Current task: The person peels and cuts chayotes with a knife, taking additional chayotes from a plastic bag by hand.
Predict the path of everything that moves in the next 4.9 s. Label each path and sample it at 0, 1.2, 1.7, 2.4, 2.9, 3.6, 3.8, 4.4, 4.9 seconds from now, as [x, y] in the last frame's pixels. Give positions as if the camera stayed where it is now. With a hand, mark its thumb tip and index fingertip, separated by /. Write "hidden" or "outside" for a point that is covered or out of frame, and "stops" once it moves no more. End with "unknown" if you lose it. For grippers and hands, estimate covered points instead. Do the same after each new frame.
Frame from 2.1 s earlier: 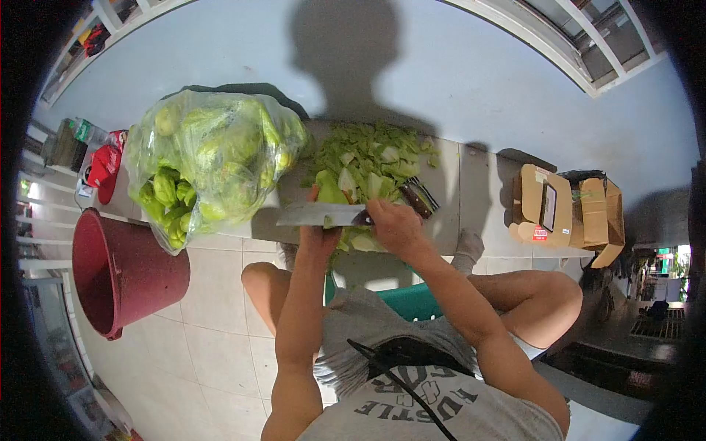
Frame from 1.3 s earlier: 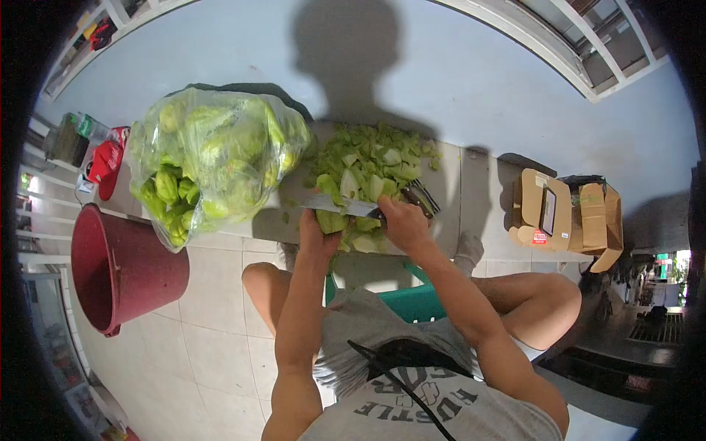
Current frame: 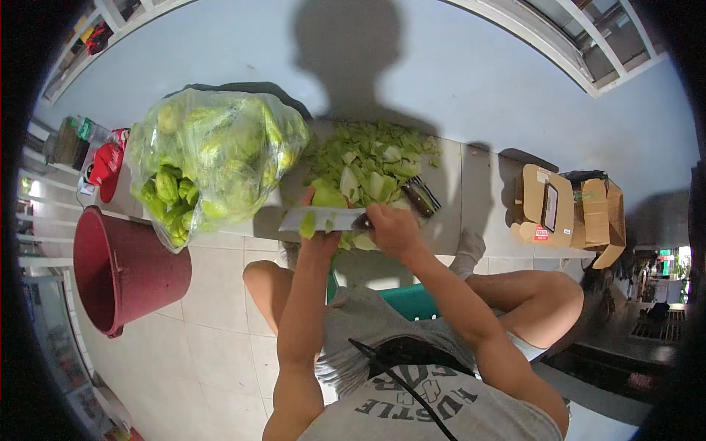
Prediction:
large knife with wooden handle: [333, 219] [350, 211] [343, 211] [359, 195] [388, 171] [345, 213] [349, 211] [353, 203] [389, 169]
peeled chayote: [328, 200] [326, 208] [332, 217] [341, 218] [326, 201] [318, 199] [318, 202] [336, 219] [334, 204]
left hand: [306, 191]/[322, 186] [305, 193]/[320, 186] [314, 194]/[331, 187] [324, 193]/[341, 186] [305, 187]/[322, 181] [299, 190]/[315, 184] [299, 189]/[313, 183] [316, 199]/[334, 188] [316, 191]/[339, 183]
right hand: [372, 222]/[374, 214] [378, 217]/[378, 209] [377, 222]/[376, 208] [385, 212]/[384, 197] [391, 196]/[397, 192] [375, 220]/[375, 211] [378, 222]/[378, 211] [381, 218]/[381, 205] [392, 191]/[398, 183]

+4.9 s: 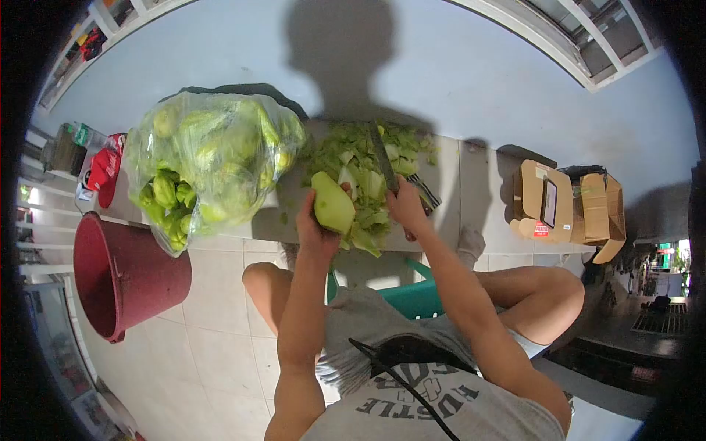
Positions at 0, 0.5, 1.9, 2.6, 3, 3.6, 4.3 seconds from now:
large knife with wooden handle: [386, 168] [328, 223] [380, 171] [408, 175] [386, 180] [391, 175] [405, 161]
peeled chayote: [332, 205] [328, 197] [323, 200] [316, 196] [329, 191] [338, 188] [340, 190]
left hand: [314, 192]/[337, 184] [310, 193]/[333, 187] [303, 189]/[324, 181] [297, 193]/[291, 178] [319, 196]/[300, 174] [330, 196]/[315, 168] [325, 189]/[319, 183]
right hand: [390, 190]/[395, 182] [366, 223]/[364, 213] [387, 194]/[394, 190] [394, 199]/[400, 191] [394, 210]/[402, 200] [370, 220]/[387, 201] [370, 200]/[396, 181]

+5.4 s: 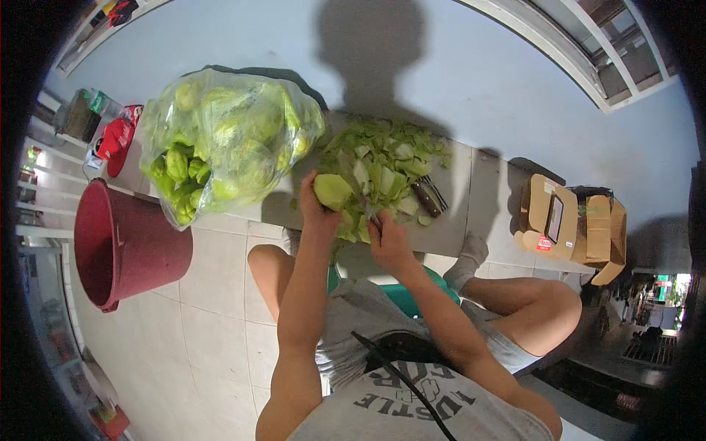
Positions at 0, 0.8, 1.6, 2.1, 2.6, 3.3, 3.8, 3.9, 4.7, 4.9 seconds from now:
large knife with wooden handle: [357, 192] [346, 198] [345, 178] [340, 173] [343, 173] [340, 173] [339, 180] [339, 180] [401, 150] [409, 152]
peeled chayote: [332, 191] [333, 196] [351, 209] [371, 210] [377, 203] [373, 181] [371, 181] [371, 179] [353, 159] [379, 168]
left hand: [312, 173]/[322, 171] [315, 173]/[327, 171] [312, 179]/[340, 185] [351, 196]/[359, 188] [342, 184]/[366, 174] [317, 168]/[352, 157] [325, 161]/[354, 152] [324, 161]/[354, 151] [347, 162]/[345, 148] [373, 176]/[365, 155]
right hand: [369, 224]/[376, 219] [360, 231]/[366, 226] [367, 234]/[369, 223] [360, 231]/[361, 216] [360, 227]/[358, 211] [361, 216]/[370, 218] [356, 220]/[361, 224] [356, 218]/[360, 221] [384, 170]/[390, 171] [378, 183]/[393, 171]

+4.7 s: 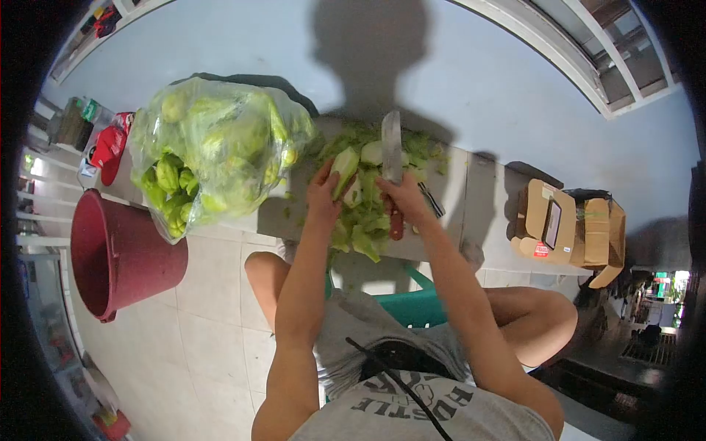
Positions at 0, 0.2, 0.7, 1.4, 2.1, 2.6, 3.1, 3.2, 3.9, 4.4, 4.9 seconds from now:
large knife with wooden handle: [393, 160] [402, 162] [346, 180] [360, 214] [361, 210] [354, 200] [367, 193] [359, 213] [321, 220] [316, 202] [322, 192]
peeled chayote: [344, 170] [370, 180] [365, 230] [317, 195] [323, 198] [339, 204] [329, 197] [321, 194] [305, 194] [319, 199] [310, 191]
left hand: [337, 173]/[336, 158] [364, 188]/[356, 165] [364, 209]/[384, 215] [287, 174]/[320, 168] [297, 174]/[327, 178] [313, 177]/[339, 175] [298, 179]/[330, 174] [287, 179]/[315, 170] [273, 190]/[299, 175] [289, 191]/[313, 182] [296, 183]/[316, 183]
right hand: [376, 181]/[382, 182] [369, 195]/[385, 182] [378, 216]/[377, 192] [369, 240]/[374, 243] [366, 238]/[375, 246] [358, 230]/[361, 238] [362, 222]/[366, 228] [361, 233]/[366, 228] [355, 254]/[353, 243] [349, 237]/[348, 227] [344, 225]/[346, 217]

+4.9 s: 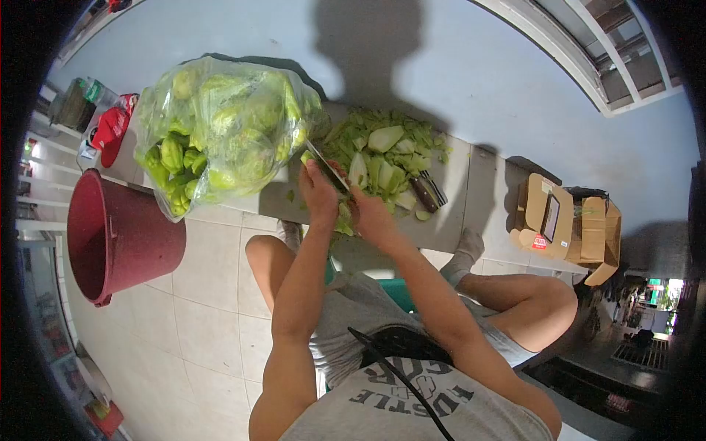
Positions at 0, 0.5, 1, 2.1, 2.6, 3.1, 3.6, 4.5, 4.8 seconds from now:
large knife with wooden handle: [332, 171] [372, 179] [372, 189] [378, 166] [432, 162] [436, 179] [445, 182] [398, 177] [392, 186]
peeled chayote: [321, 169] [330, 171] [337, 173] [337, 172] [337, 191] [94, 257] hidden hidden hidden
peeled chayote half: [385, 138] [385, 138] [385, 138] [385, 138] [385, 138] [385, 138] [403, 132] [374, 157] [356, 160]
left hand: [308, 161]/[327, 161] [308, 154]/[329, 145] [318, 156]/[337, 146] [319, 157]/[335, 150] [333, 186]/[335, 172] [97, 268]/[95, 252] [388, 141]/[388, 124] [362, 138]/[381, 136] [339, 139]/[365, 136]
right hand: [353, 205]/[355, 197] [374, 208]/[378, 213] [374, 218]/[377, 223] [371, 198]/[373, 206] [416, 186]/[424, 186] [422, 198]/[427, 202] [429, 197]/[433, 201] [396, 201]/[398, 212] [389, 210]/[393, 218]

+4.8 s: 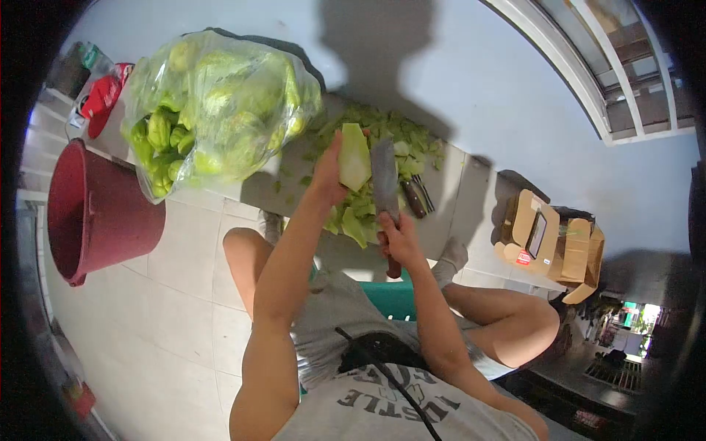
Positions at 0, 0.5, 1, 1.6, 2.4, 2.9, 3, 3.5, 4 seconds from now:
large knife with wooden handle: [386, 189] [387, 188] [404, 176] [346, 189] [346, 163] [381, 167] [393, 165] [407, 150] [435, 148]
peeled chayote half: [354, 158] [362, 165] [359, 163] [336, 155] [350, 164] [347, 156] [352, 159] [362, 167] [363, 170]
left hand: [338, 133]/[365, 134] [347, 140]/[374, 145] [339, 141]/[365, 142] [308, 144]/[333, 130] [329, 149]/[347, 145] [326, 141]/[349, 140] [330, 140]/[353, 140] [351, 145]/[370, 154] [353, 146]/[377, 156]
right hand: [381, 213]/[383, 221] [380, 214]/[380, 227] [388, 206]/[392, 208] [367, 228]/[369, 220] [366, 210]/[368, 202] [374, 205]/[381, 201] [375, 203]/[388, 199] [381, 193]/[400, 182] [417, 166]/[425, 169]

